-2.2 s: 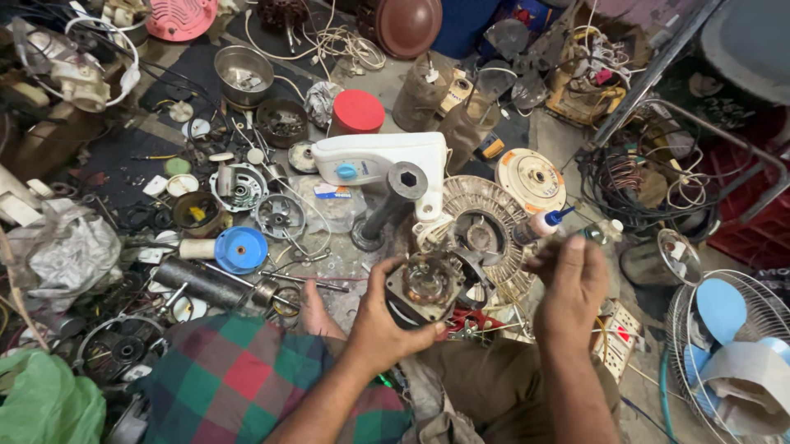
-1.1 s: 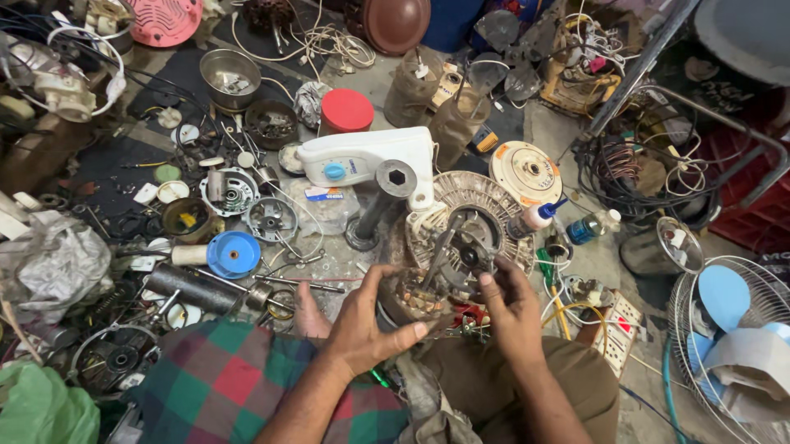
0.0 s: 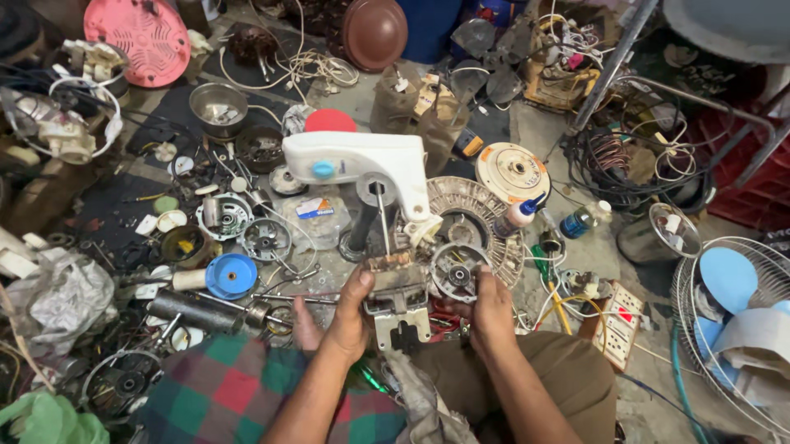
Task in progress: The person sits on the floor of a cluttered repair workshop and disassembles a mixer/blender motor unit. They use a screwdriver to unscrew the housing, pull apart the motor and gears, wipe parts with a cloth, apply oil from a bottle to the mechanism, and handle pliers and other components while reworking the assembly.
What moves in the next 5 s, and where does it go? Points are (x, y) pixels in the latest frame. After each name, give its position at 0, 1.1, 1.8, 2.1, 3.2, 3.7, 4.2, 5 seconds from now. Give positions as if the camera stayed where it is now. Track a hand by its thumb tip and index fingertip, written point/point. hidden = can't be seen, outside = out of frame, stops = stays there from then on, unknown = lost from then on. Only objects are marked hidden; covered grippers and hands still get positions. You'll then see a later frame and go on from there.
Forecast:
metal fan motor with shaft: (397, 296) (397, 311) (395, 307) (401, 304) (432, 314) (435, 306) stops
round metal motor end cover: (459, 273) (455, 266) (464, 250) (464, 260) (464, 252) stops
white oil bottle with blue nozzle: (515, 217) (515, 217) (515, 217) (515, 217) (518, 220) (561, 214) (515, 240) (503, 242)
left hand: (365, 276)/(391, 258) (375, 286)/(398, 265) (367, 255)/(402, 266) (388, 266)/(409, 263) (427, 289)/(441, 264) (423, 285)/(436, 254) stops
right hand: (488, 265)/(467, 270) (471, 268)/(462, 276) (490, 246)/(474, 253) (489, 257)/(476, 265) (524, 232)/(561, 214) (542, 235)/(578, 210) (529, 277)/(535, 238) (521, 280)/(523, 238)

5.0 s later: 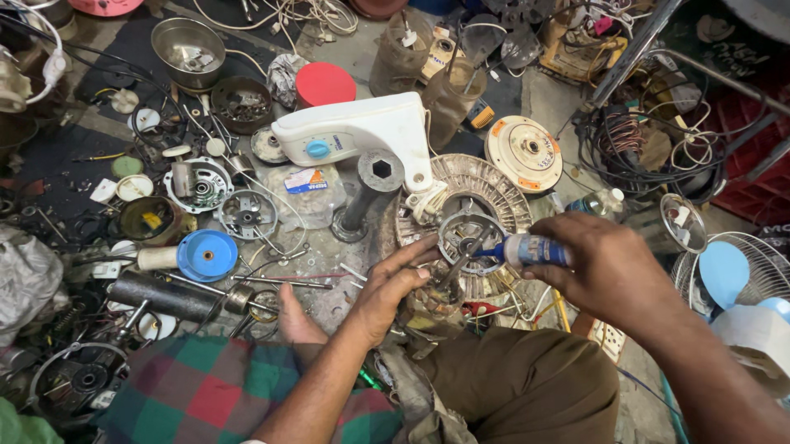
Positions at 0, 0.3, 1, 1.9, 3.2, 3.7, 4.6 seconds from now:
white oil bottle with blue nozzle: (532, 250) (537, 245) (522, 241) (530, 242) (517, 239) (514, 239) (548, 273)
right hand: (529, 277)/(536, 231) (532, 272)/(544, 229) (519, 265)/(526, 224) (528, 267)/(538, 226) (517, 259)/(523, 220) (514, 260)/(520, 220) (533, 293)/(562, 257)

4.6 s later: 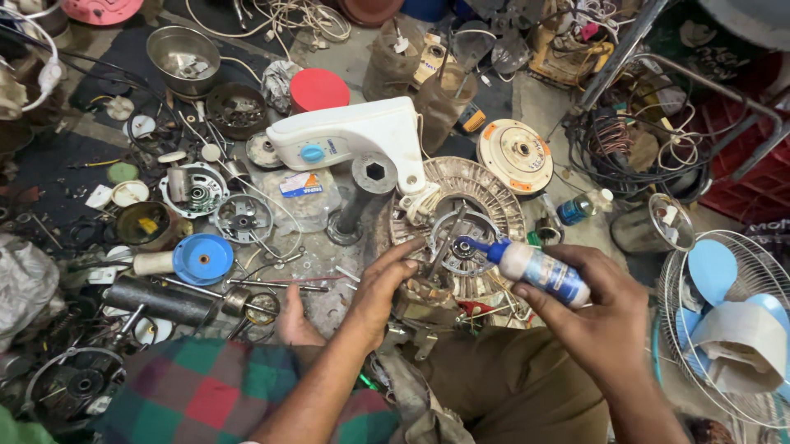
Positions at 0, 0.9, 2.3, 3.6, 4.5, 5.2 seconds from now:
metal fan motor with shaft: (426, 306) (426, 303) (411, 313) (525, 299) (437, 343) (368, 320)
round metal motor end cover: (464, 244) (464, 244) (464, 244) (347, 314) (287, 279) (251, 299)
white oil bottle with blue nozzle: (539, 271) (516, 297) (536, 234) stops
left hand: (409, 268)/(425, 243) (409, 267)/(425, 242) (389, 285)/(401, 273) (323, 299)/(310, 285) (301, 260)/(267, 245) (233, 250)/(262, 249)
right hand: (526, 291)/(553, 255) (511, 317)/(525, 277) (399, 355)/(440, 289) (539, 339)/(548, 264) (435, 390)/(431, 300) (365, 369)/(363, 269)

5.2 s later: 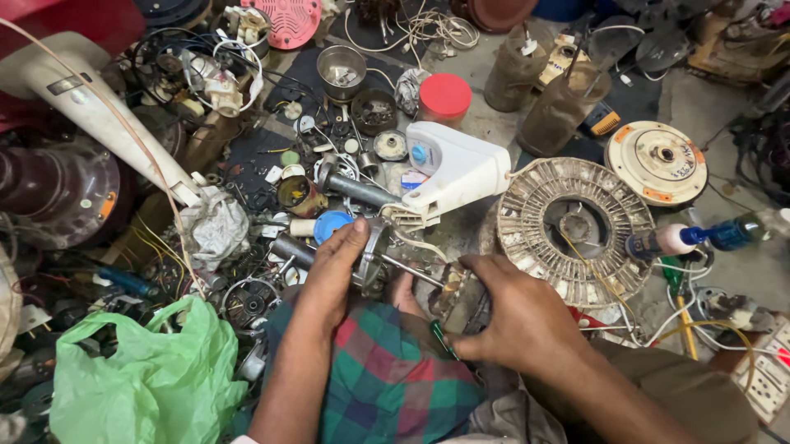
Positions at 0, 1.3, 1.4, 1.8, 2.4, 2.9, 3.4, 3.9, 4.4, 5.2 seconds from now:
metal fan motor with shaft: (464, 300) (515, 273) (523, 277) (504, 335) (508, 339) (514, 309) (491, 276) (481, 267) (465, 261) (414, 247)
round metal motor end cover: (372, 255) (372, 245) (375, 246) (387, 260) (406, 222) (398, 272) (393, 242) (394, 247) (396, 248) (401, 237)
left hand: (359, 222)/(381, 226) (346, 211)/(371, 213) (352, 213)/(376, 215) (378, 230)/(388, 227) (403, 225)/(397, 212) (405, 303)/(384, 230) (372, 231)/(386, 215) (373, 228)/(400, 223) (371, 230)/(392, 220) (367, 222)/(392, 215)
right hand: (456, 343)/(465, 253) (504, 308)/(520, 244) (507, 317)/(525, 235) (499, 378)/(498, 279) (498, 383)/(498, 293) (499, 347)/(515, 267) (489, 322)/(492, 226) (500, 315)/(478, 213) (480, 299)/(455, 216) (434, 264)/(424, 204)

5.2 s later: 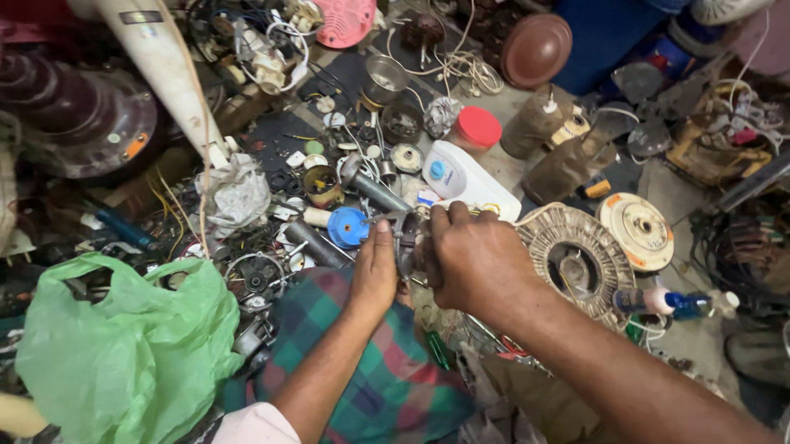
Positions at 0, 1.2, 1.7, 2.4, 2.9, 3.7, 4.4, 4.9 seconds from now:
metal fan motor with shaft: (428, 257) (431, 237) (440, 238) (431, 241) (434, 250) (439, 260) (419, 246) (415, 243)
round metal motor end cover: (405, 247) (405, 236) (408, 238) (396, 242) (397, 251) (410, 258) (388, 248) (384, 247)
left hand: (380, 224)/(400, 224) (414, 226)/(419, 210) (412, 229)/(413, 219) (390, 229)/(404, 222) (372, 234)/(409, 229) (387, 234)/(413, 229) (368, 233)/(394, 224) (365, 232)/(398, 230)
right hand: (444, 276)/(447, 218) (435, 278)/(447, 228) (463, 178)/(453, 159) (434, 289)/(417, 197) (439, 283)/(436, 216) (470, 234)/(447, 245) (466, 281)/(454, 264) (461, 273)/(432, 189)

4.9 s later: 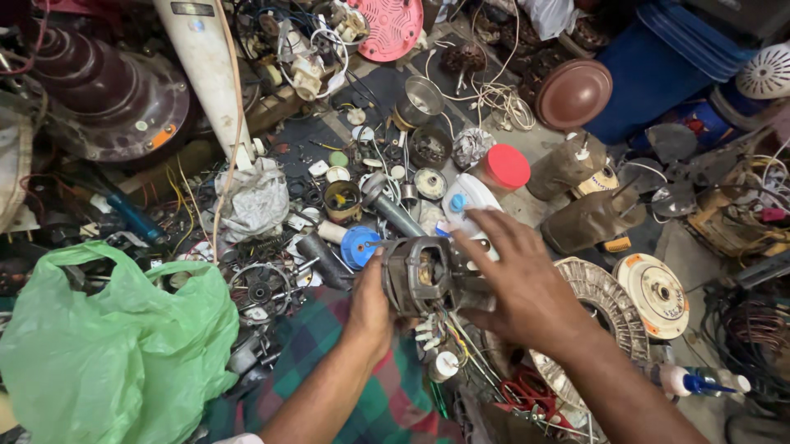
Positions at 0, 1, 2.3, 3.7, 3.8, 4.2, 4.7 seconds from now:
metal fan motor with shaft: (427, 275) (428, 277) (589, 210) (558, 307) (562, 312) (566, 320) (573, 317)
round metal motor end cover: (394, 274) (404, 271) (588, 179) (567, 278) (569, 284) (573, 292) (584, 288)
left hand: (376, 254)/(409, 256) (428, 284)/(420, 245) (554, 290)/(590, 149) (535, 359)/(566, 241) (531, 365)/(570, 252) (540, 378)/(583, 259) (541, 369)/(594, 253)
right hand: (470, 315)/(456, 226) (469, 306)/(423, 235) (559, 273)/(629, 166) (624, 188)/(582, 174) (606, 193)/(579, 182) (603, 193)/(598, 190) (622, 195)/(604, 194)

